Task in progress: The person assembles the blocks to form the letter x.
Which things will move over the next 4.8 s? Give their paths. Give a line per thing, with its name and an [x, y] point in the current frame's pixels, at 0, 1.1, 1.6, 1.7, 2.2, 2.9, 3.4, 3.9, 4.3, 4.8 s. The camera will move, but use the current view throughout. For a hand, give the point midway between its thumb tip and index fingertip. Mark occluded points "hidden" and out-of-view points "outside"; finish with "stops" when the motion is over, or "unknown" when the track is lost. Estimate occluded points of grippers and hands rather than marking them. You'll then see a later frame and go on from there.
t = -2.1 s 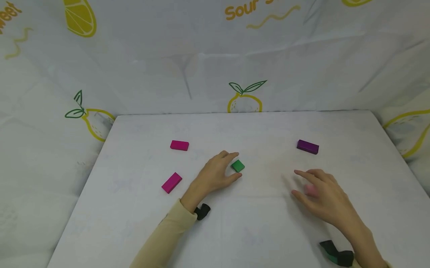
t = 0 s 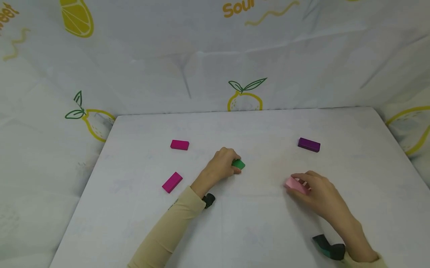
light pink block: [297, 186] [257, 177] [253, 176] [252, 176] [250, 174] stops
right hand: [296, 186] [259, 178] [254, 177] [254, 176] [253, 173] [251, 171] stops

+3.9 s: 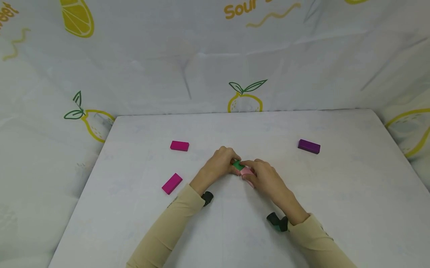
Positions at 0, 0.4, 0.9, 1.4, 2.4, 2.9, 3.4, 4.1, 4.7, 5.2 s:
magenta block: [172, 184] [172, 184] [172, 184] [172, 184] [172, 184] [173, 182] [173, 181] [181, 178] [194, 177] [212, 176]
left hand: [247, 167] [247, 169] [244, 168] [223, 169] [187, 176] [182, 180] [182, 180] [190, 177] [204, 178] [221, 177]

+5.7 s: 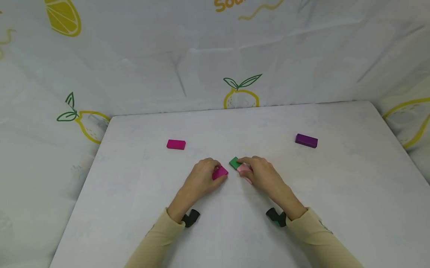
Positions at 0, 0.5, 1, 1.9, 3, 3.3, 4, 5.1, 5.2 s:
magenta block: [219, 174] [223, 172] [225, 171] [227, 171] [227, 171] [228, 170] [231, 169] hidden hidden
left hand: [228, 174] [232, 173] [234, 172] [236, 171] [237, 169] [240, 168] [244, 168] stops
right hand: [245, 169] [245, 169] [245, 169] [244, 169] [244, 169] [245, 169] [245, 168] [271, 152] [276, 150]

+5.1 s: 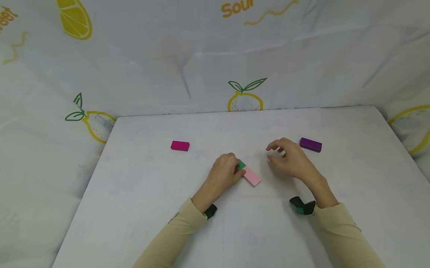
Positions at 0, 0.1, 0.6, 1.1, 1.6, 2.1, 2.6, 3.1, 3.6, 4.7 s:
purple block: [310, 144] [310, 144] [310, 144] [310, 144] [309, 143] [308, 144] [301, 143] [290, 145] [276, 147] [250, 155]
right hand: [275, 155] [279, 153] [298, 145] [309, 141] [309, 144] [307, 144] [300, 144] [289, 146] [276, 150] [252, 159]

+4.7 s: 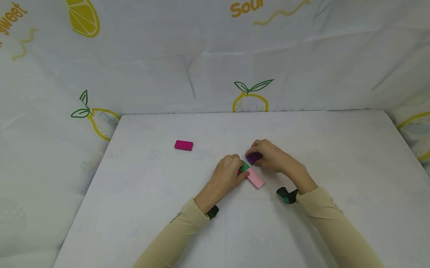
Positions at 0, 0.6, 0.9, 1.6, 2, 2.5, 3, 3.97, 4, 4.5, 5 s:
left hand: [250, 173] [250, 174] [250, 174] [250, 174] [250, 173] [251, 173] [251, 174] [252, 170] [252, 169] [230, 156] [197, 145]
right hand: [257, 160] [253, 164] [254, 164] [254, 164] [254, 164] [256, 161] [255, 169] stops

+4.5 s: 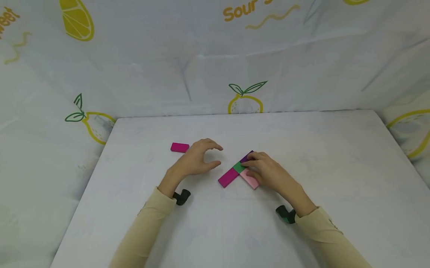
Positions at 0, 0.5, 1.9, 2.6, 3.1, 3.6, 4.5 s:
magenta block: [180, 147] [181, 148] [203, 149] [219, 152] [230, 158] stops
left hand: [226, 157] [192, 147] [210, 150] [226, 153] [237, 161] [238, 163] [239, 164]

